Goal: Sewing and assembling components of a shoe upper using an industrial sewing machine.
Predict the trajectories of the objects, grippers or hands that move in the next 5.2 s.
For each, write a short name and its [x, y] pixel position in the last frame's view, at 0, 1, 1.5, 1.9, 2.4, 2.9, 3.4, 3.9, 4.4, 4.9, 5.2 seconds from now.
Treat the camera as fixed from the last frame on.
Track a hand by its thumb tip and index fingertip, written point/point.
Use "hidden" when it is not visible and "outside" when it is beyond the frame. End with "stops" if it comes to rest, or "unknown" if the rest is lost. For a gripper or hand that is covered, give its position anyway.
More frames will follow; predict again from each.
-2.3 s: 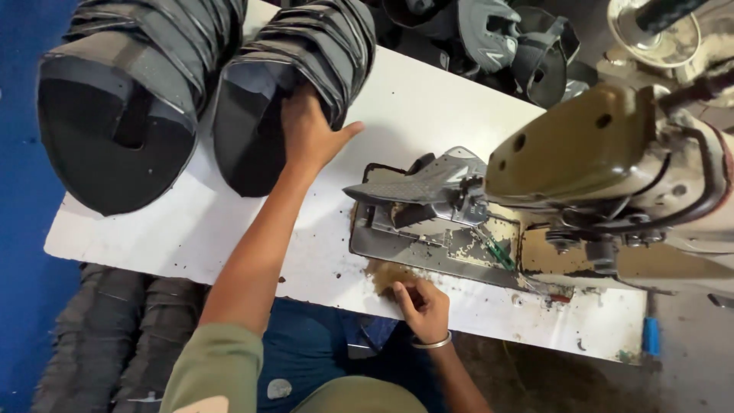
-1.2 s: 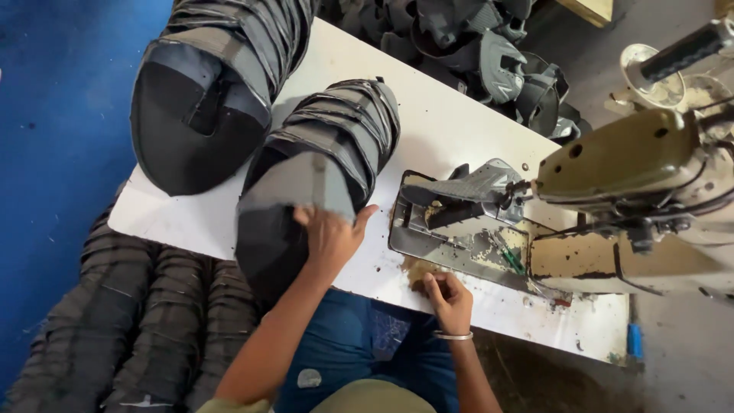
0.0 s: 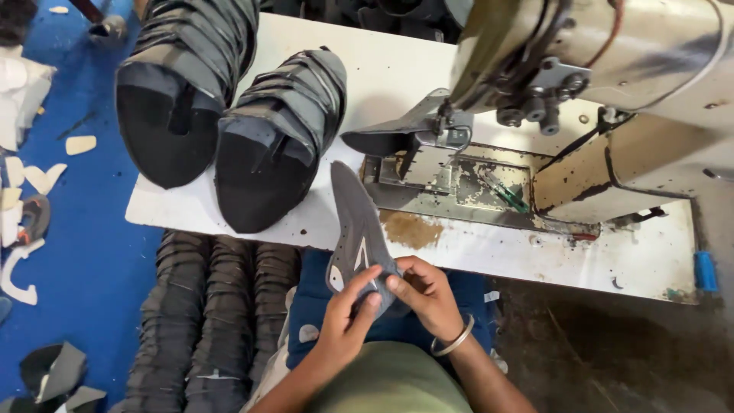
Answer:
grey and black shoe upper: [361, 243] [421, 134] [425, 137] [425, 130] [435, 127] [423, 128] [418, 152] stops
left hand: [375, 300]/[370, 266] [445, 163]/[439, 131] [430, 140]/[432, 119] [433, 152]/[435, 127] [444, 150]/[445, 124] [421, 193]/[424, 166] [409, 192]/[414, 162] [407, 186]/[408, 161] stops
right hand: [392, 284]/[389, 270] [453, 167]/[467, 166] [651, 177]/[670, 179] [630, 167]/[648, 163] [485, 147]/[480, 145] [480, 168]/[457, 181] [440, 175]/[429, 167] [440, 179]/[426, 173] [443, 185]/[428, 182] [430, 207]/[428, 207] [429, 210]/[426, 209]

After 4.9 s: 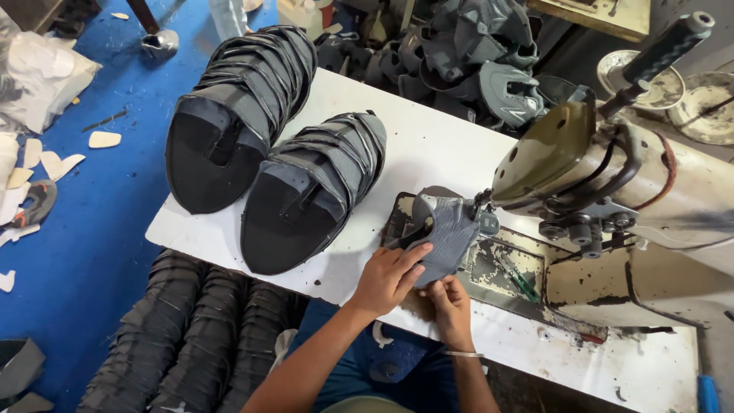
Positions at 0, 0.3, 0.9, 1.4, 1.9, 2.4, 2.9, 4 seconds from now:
grey and black shoe upper: [440, 233] [442, 235] [449, 239] [458, 248] [458, 243] [458, 241] [459, 240] [464, 238]
left hand: [422, 269]/[430, 245] [422, 268]/[429, 244] [430, 274]/[436, 247] [437, 277]/[443, 247] stops
right hand: [437, 284]/[434, 283] [436, 287]/[433, 285] [372, 377]/[369, 366] [378, 375]/[375, 371] [374, 359]/[377, 351] [402, 390]/[389, 386] [382, 374]/[381, 368] [380, 371]/[373, 366]

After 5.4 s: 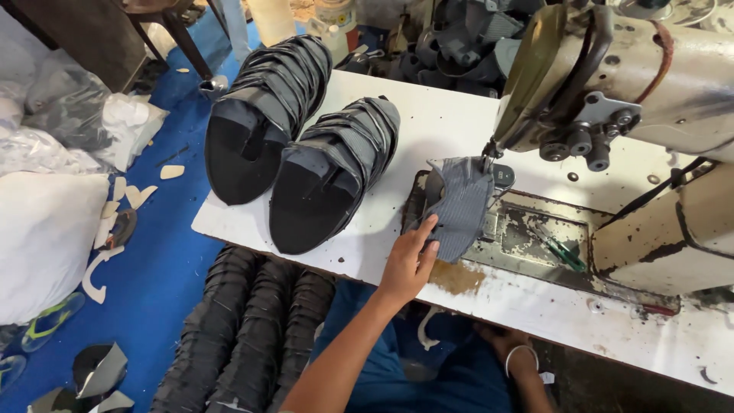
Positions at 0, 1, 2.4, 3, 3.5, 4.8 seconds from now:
grey and black shoe upper: [456, 206] [473, 191] [455, 187] stops
left hand: [436, 246]/[435, 217] [443, 248]/[436, 221] [378, 140]/[363, 123] [379, 195]/[395, 199] [417, 267]/[429, 274] [415, 263]/[414, 260]
right hand: [479, 329]/[489, 315] [486, 321]/[492, 311] [510, 321]/[522, 308] [501, 350]/[513, 336] [509, 363]/[500, 342] unknown

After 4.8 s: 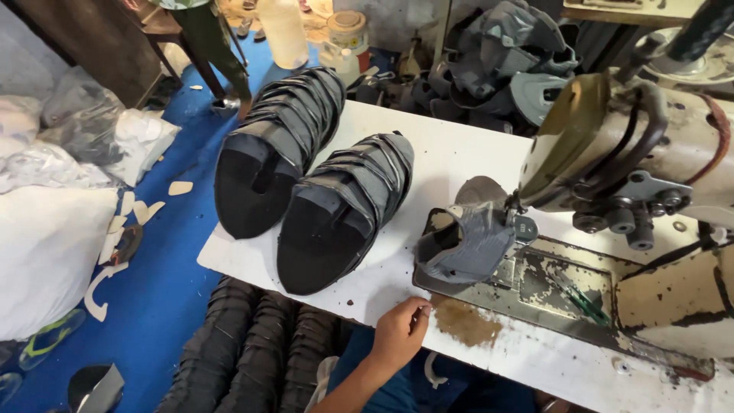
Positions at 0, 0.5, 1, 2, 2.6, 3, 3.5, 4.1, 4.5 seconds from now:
grey and black shoe upper: [468, 239] [468, 239] [488, 225] [480, 242] [479, 229] [475, 232] [476, 233] [474, 232] [490, 213]
left hand: [428, 310]/[427, 306] [412, 315]/[398, 292] [483, 267]/[457, 230] [474, 247]/[477, 230] [484, 222]/[478, 196] [468, 263]/[470, 234] [483, 246]/[468, 216] [495, 226]/[483, 201] [485, 189]/[484, 173]

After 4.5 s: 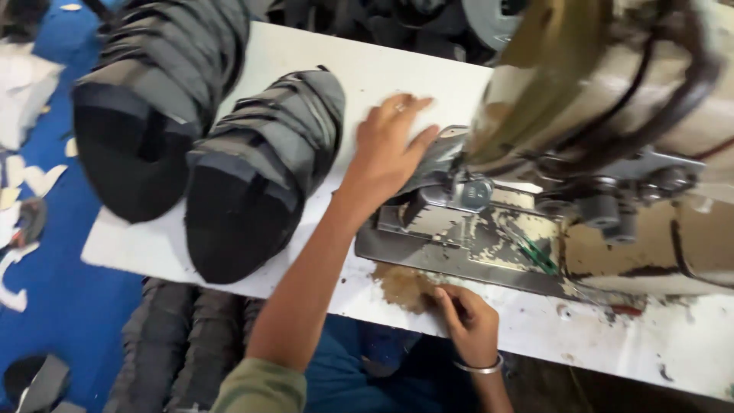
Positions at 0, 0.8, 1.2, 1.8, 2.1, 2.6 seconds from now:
grey and black shoe upper: [434, 163] [397, 172] stops
grey and black shoe upper: hidden [269, 264] [299, 313] [327, 372] [316, 380] [334, 368]
grey and black shoe upper: hidden [235, 216] [235, 216] [235, 216] [257, 239] [219, 214]
left hand: [426, 131]/[426, 107] [347, 288]/[330, 270] [360, 368]/[353, 342] [332, 299]/[331, 282] [252, 240]/[210, 227] [196, 176]/[139, 153]
right hand: [440, 293]/[442, 290] [421, 308]/[432, 285] [380, 323]/[392, 271] [379, 360]/[393, 303] [379, 386]/[387, 326] [406, 364]/[418, 321]

